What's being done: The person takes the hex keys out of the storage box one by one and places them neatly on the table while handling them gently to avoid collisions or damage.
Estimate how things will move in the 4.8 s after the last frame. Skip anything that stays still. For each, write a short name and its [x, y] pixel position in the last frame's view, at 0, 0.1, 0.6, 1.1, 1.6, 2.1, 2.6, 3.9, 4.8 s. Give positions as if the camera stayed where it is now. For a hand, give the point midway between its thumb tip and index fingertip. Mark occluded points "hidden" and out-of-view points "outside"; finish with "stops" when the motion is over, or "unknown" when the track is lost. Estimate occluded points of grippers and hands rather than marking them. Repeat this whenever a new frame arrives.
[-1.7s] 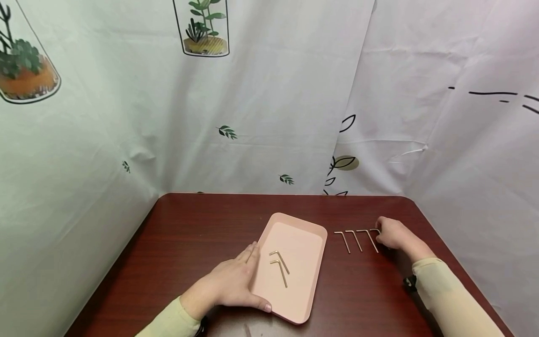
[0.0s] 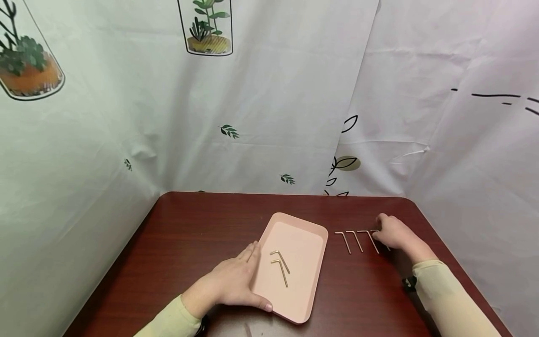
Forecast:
right hand: [377, 229] [375, 227] [359, 223] [347, 223] [337, 224] [327, 226] [317, 229] [292, 247] [278, 259]

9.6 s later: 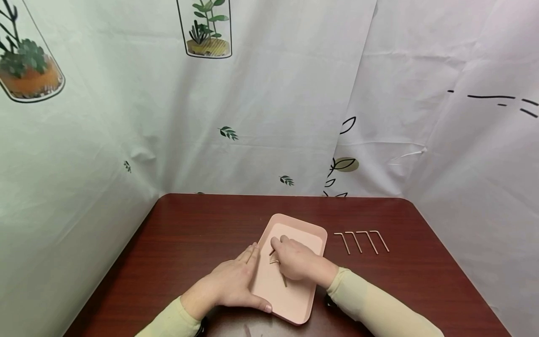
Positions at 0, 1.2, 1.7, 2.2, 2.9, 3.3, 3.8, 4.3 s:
metal hex key: [273, 252] [283, 244] [292, 240] [304, 237] [318, 235] [328, 233] [338, 231] [350, 229]
right hand: [276, 260] [286, 254] [296, 251] [307, 246] [320, 242] [332, 244] [342, 243] [353, 240]

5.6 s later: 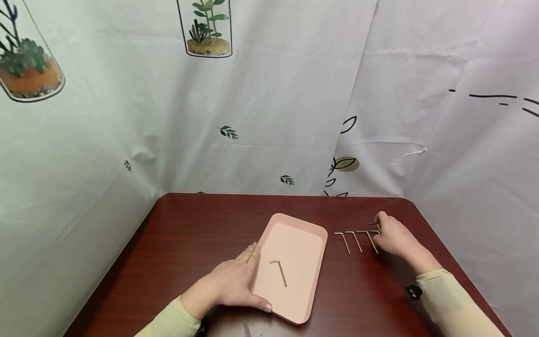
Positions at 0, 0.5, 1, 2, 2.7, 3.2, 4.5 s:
metal hex key: [375, 223] [382, 224] [388, 226] [389, 231] [388, 231] [388, 231] hidden
right hand: [378, 232] [386, 233] [391, 234] [393, 238] [393, 238] [392, 239] [375, 230]

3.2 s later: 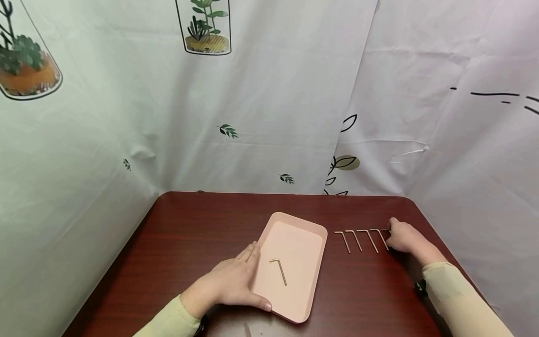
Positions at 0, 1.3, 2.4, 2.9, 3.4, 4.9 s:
right hand: [392, 238] [375, 229] [349, 226] [337, 227] [328, 229] [299, 241]

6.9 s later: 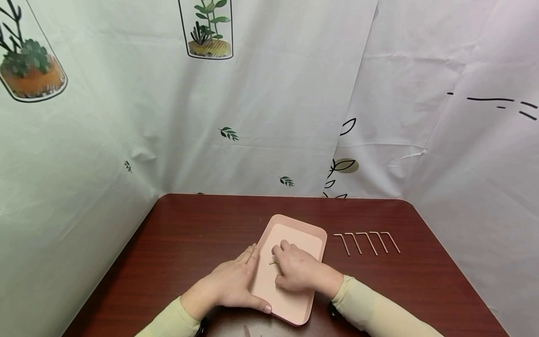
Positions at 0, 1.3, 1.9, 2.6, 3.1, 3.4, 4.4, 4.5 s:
metal hex key: [280, 270] [273, 266] [271, 268] [271, 269] [272, 270] [272, 270] [282, 257] [284, 254]
right hand: [275, 272] [276, 276] [274, 275] [273, 275] [273, 275] [274, 275] [284, 263] [287, 261]

